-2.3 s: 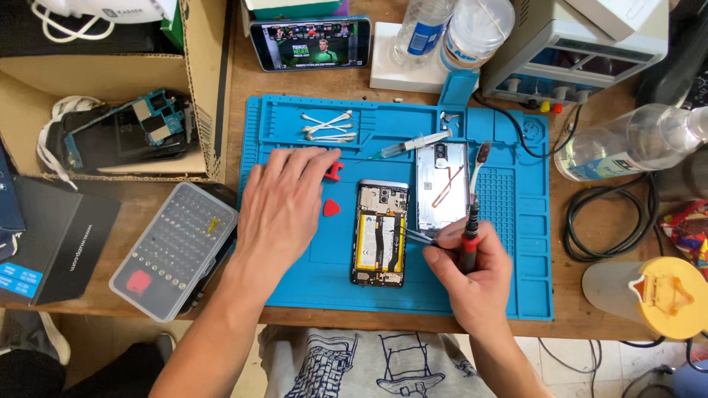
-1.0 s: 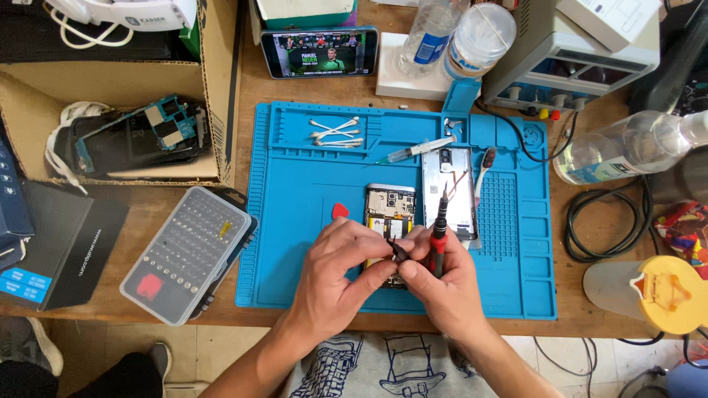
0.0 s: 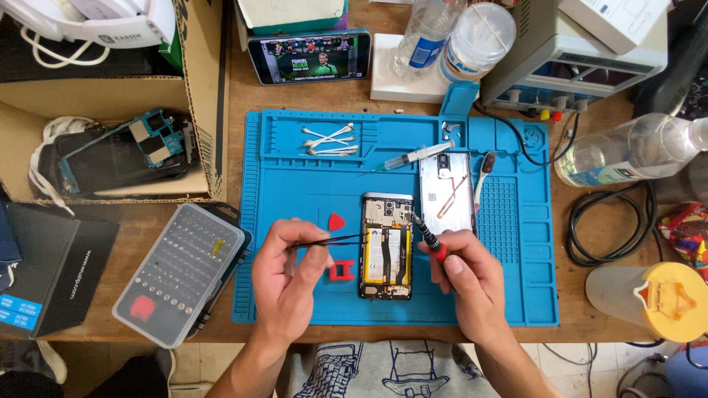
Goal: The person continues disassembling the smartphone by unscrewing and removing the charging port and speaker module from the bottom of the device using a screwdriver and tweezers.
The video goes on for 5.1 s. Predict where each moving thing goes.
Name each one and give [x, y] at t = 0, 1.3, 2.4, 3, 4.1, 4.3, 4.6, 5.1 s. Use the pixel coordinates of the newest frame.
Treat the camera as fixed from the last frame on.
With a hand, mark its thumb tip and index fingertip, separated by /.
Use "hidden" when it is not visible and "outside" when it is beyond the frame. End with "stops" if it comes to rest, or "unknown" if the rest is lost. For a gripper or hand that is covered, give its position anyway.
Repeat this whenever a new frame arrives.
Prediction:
red and black precision screwdriver: [434, 244] [425, 263] [436, 258] [449, 264] [440, 261] [439, 260] [448, 258] [458, 259]
black curved tweezers: [326, 242] [337, 250] [329, 249] [324, 267] [318, 273] [312, 272] [308, 267] [327, 303]
left hand: [320, 253]/[323, 244] [328, 261]/[328, 254] [321, 258]/[321, 253] [317, 279]/[316, 273] [308, 283]/[309, 278] [302, 282]/[303, 277] [298, 273]/[300, 274] [327, 308]/[322, 307]
right hand: [452, 263]/[430, 256] [440, 279]/[424, 266] [451, 277]/[437, 263] [464, 286]/[449, 267] [453, 282]/[439, 264] [453, 281]/[438, 264] [460, 275]/[447, 259] [464, 269]/[455, 253]

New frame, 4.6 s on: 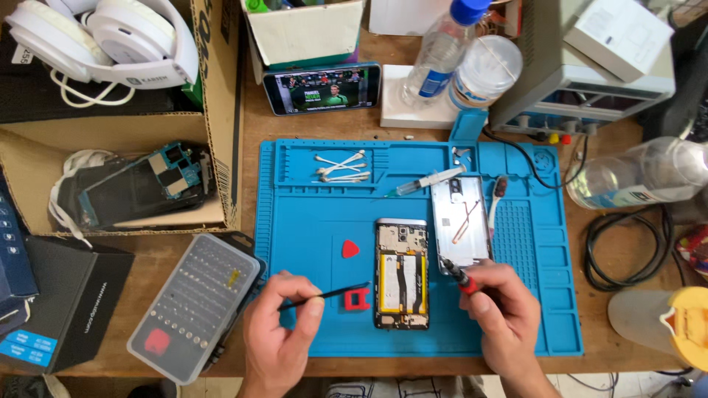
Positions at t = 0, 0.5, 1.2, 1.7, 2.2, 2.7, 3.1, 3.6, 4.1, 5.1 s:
red and black precision screwdriver: [466, 283] [474, 281] [476, 283] [476, 283] [475, 285] [474, 285] [493, 284] [499, 273] [509, 276] [452, 266]
black curved tweezers: [324, 295] [340, 328] [334, 316] [333, 320] [333, 319] [332, 316] [337, 313] [342, 308] [336, 297] [335, 309]
left hand: [315, 302]/[316, 302] [341, 336]/[336, 335] [339, 321]/[332, 336] [339, 325]/[329, 336] [340, 324]/[331, 333] [335, 321]/[333, 331] [336, 315]/[336, 323] [337, 306]/[337, 310] [331, 302]/[332, 303] [327, 316]/[327, 320]
right hand: [479, 301]/[464, 285] [483, 294]/[472, 278] [485, 295]/[473, 279] [485, 298]/[472, 279] [484, 299]/[473, 281] [482, 299]/[472, 281] [497, 299]/[484, 278] [506, 290]/[498, 269] [516, 292]/[502, 269] [438, 264]/[442, 242]

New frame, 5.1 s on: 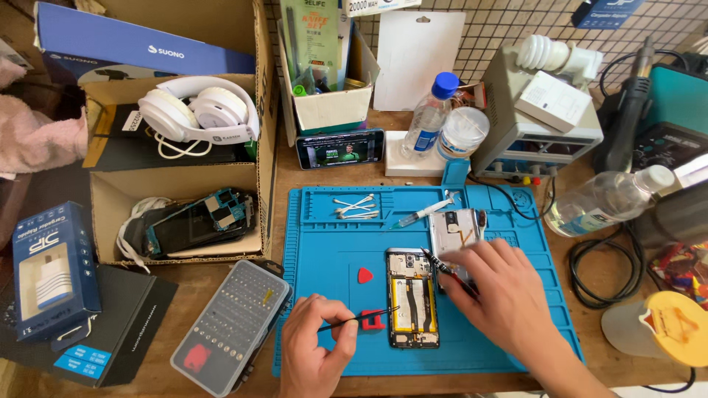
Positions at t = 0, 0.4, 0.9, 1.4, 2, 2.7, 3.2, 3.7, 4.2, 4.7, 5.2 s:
red and black precision screwdriver: [454, 276] [465, 291] [465, 291] [442, 273] [459, 270] [457, 270] [461, 267] [453, 274] [454, 277] [450, 284] [441, 282]
black curved tweezers: [357, 318] [354, 321] [355, 322] [357, 321] [347, 332] [362, 348] [369, 343] [361, 348] [352, 309] [345, 325] [340, 325]
left hand: [351, 324]/[351, 329] [349, 327]/[349, 332] [350, 329]/[350, 333] [352, 328]/[351, 331] [344, 339]/[341, 338] [337, 353]/[335, 365] [336, 339]/[330, 356] [347, 361]/[338, 370] [344, 315]/[344, 320] [339, 325]/[336, 334] [331, 322]/[328, 330]
right hand: [442, 281]/[444, 262] [359, 204]/[343, 159] [367, 232]/[368, 207] [434, 291]/[440, 291] [467, 304]/[469, 301] [470, 303]/[472, 302] [471, 301]/[473, 299] [474, 304]/[474, 299] [473, 308]/[476, 303] stops

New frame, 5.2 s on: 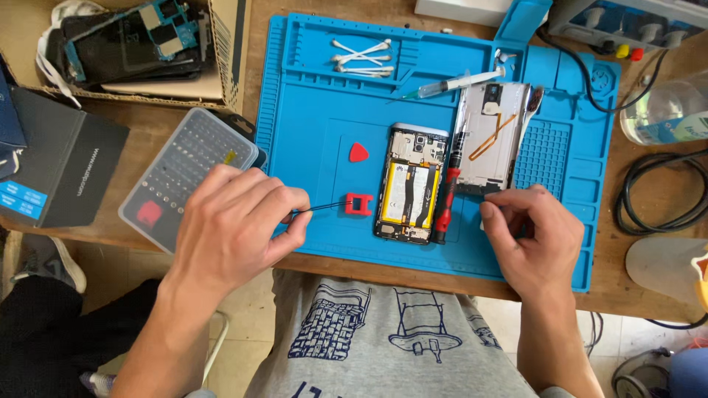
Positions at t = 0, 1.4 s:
black curved tweezers: [314, 209] [377, 226]
left hand: [304, 204]/[298, 213] [376, 241]/[371, 218]
right hand: [489, 208]/[492, 208] [390, 247]/[383, 234]

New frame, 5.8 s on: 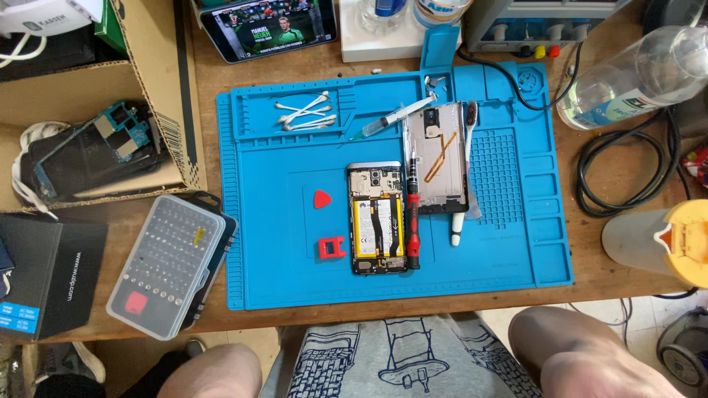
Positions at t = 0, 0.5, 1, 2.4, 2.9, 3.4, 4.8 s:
black curved tweezers: hidden [586, 353] [537, 338] [502, 239] [509, 238] [509, 237] [319, 257]

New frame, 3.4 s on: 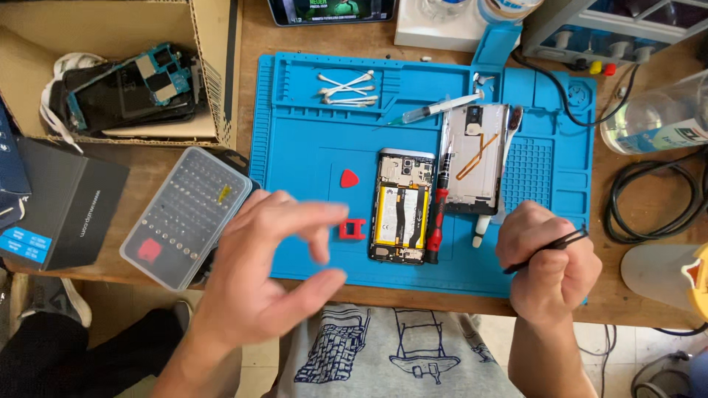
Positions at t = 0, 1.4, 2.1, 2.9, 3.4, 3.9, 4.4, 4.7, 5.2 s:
red and black precision screwdriver: [439, 201] [439, 201] [441, 202] [457, 191] [463, 181] [467, 178] [438, 189] [442, 186] [446, 184]
black curved tweezers: [548, 250] [350, 238] [374, 269] [380, 270] [385, 267] [384, 264] [383, 272] [384, 267] [377, 268]
left hand: [340, 281]/[340, 230] [357, 254]/[352, 207] [391, 273]/[368, 268] [389, 269]/[399, 250] [389, 277]/[386, 261] [392, 276]/[387, 255] [386, 274]/[373, 269] [389, 274]/[377, 263] [393, 274]/[366, 266]
right hand: [553, 259]/[511, 257] [367, 265]/[388, 264] [426, 259]/[435, 244] [463, 247]/[479, 211] [467, 240]/[481, 205] [469, 240]/[477, 204] [454, 249]/[460, 206] stops

